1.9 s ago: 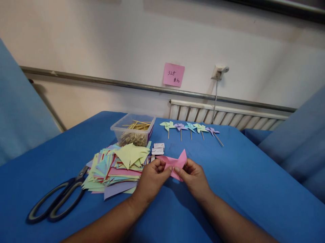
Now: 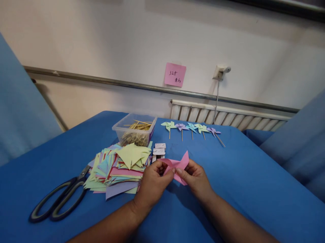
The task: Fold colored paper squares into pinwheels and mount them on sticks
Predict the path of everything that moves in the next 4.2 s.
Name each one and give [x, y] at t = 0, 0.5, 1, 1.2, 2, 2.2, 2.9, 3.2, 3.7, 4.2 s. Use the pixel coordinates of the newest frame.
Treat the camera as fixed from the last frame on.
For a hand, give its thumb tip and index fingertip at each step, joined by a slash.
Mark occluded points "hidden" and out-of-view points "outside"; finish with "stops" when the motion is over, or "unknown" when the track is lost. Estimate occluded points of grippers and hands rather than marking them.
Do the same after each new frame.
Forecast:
left hand: [176, 169]/[175, 167] [175, 167]/[170, 172] [174, 166]/[168, 172] [175, 167]/[169, 173] [174, 168]/[168, 172] [173, 168]/[170, 171] [174, 170]/[174, 166] stops
right hand: [178, 171]/[175, 164] [177, 170]/[180, 164] [180, 169]/[183, 162] [183, 169]/[180, 165] [181, 171]/[179, 168] [181, 171]/[178, 169] [181, 171]/[178, 170] [177, 169]/[178, 172] [178, 168]/[185, 156] [178, 169]/[178, 166]

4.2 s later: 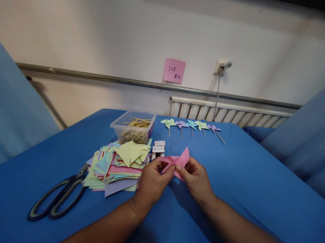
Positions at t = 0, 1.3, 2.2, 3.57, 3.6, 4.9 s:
right hand: [176, 166]/[177, 164] [178, 169]/[179, 171] [181, 171]/[179, 170] [177, 171]/[177, 164] [177, 171]/[176, 164] [176, 172]/[173, 167]

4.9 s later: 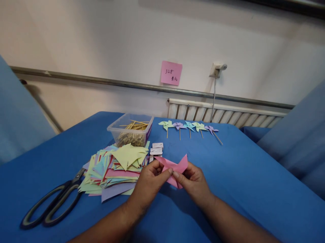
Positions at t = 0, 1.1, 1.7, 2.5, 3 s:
pink paper pinwheel: [173, 169] [170, 163] [171, 163] [177, 161] [168, 157]
left hand: [174, 170]/[171, 171] [170, 165]/[164, 169] [171, 166]/[167, 165] [173, 172]/[172, 163] [173, 168]/[172, 162]
right hand: [173, 174]/[171, 170] [174, 169]/[172, 167] [174, 168]/[171, 165] [180, 168]/[177, 168] [173, 178]/[167, 163]

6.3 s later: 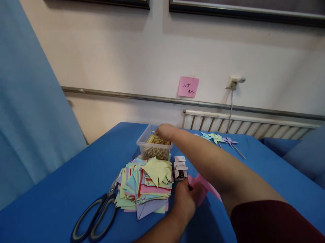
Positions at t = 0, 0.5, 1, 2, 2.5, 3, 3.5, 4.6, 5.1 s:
pink paper pinwheel: [202, 185] [196, 172] [190, 164] [199, 173] [195, 173] [202, 178] [203, 175] [197, 158] [197, 158]
thin wooden stick: hidden [218, 137] [204, 181] [214, 186] [225, 211] [215, 212] [213, 208] [201, 183] [200, 183]
left hand: [202, 182]/[201, 189] [198, 175]/[197, 178] [191, 166]/[192, 165] [202, 174]/[199, 179] [197, 174]/[194, 178] [205, 180]/[201, 184] [206, 179]/[203, 180] [198, 162]/[194, 165] [197, 162]/[194, 165]
right hand: [159, 137]/[159, 136] [215, 148]/[210, 150] [215, 189]/[220, 205] [224, 175]/[220, 178] [221, 191]/[216, 192] [210, 189]/[207, 192] [209, 186]/[206, 189] [201, 168]/[198, 171] [200, 169]/[198, 171]

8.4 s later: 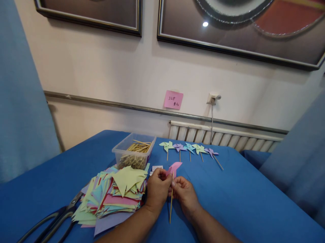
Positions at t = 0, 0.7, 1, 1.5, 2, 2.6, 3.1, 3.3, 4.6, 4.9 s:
thin wooden stick: [172, 198] [171, 199] [171, 199] [172, 199] [171, 197] [177, 196] [176, 195] [175, 195] [173, 189] [172, 190]
left hand: [171, 174]/[168, 176] [171, 174]/[168, 177] [172, 174]/[169, 177] [173, 176]/[171, 176] [174, 177]/[173, 173] [171, 171]/[168, 167] [176, 176]/[171, 171] [175, 175]/[170, 170] unknown
right hand: [172, 182]/[173, 185] [172, 182]/[174, 185] [172, 181]/[174, 186] [173, 181]/[175, 186] [174, 180]/[175, 185] [177, 181]/[176, 178] [173, 183]/[173, 183] [172, 184]/[171, 184] [171, 184]/[166, 192] [169, 185]/[165, 193]

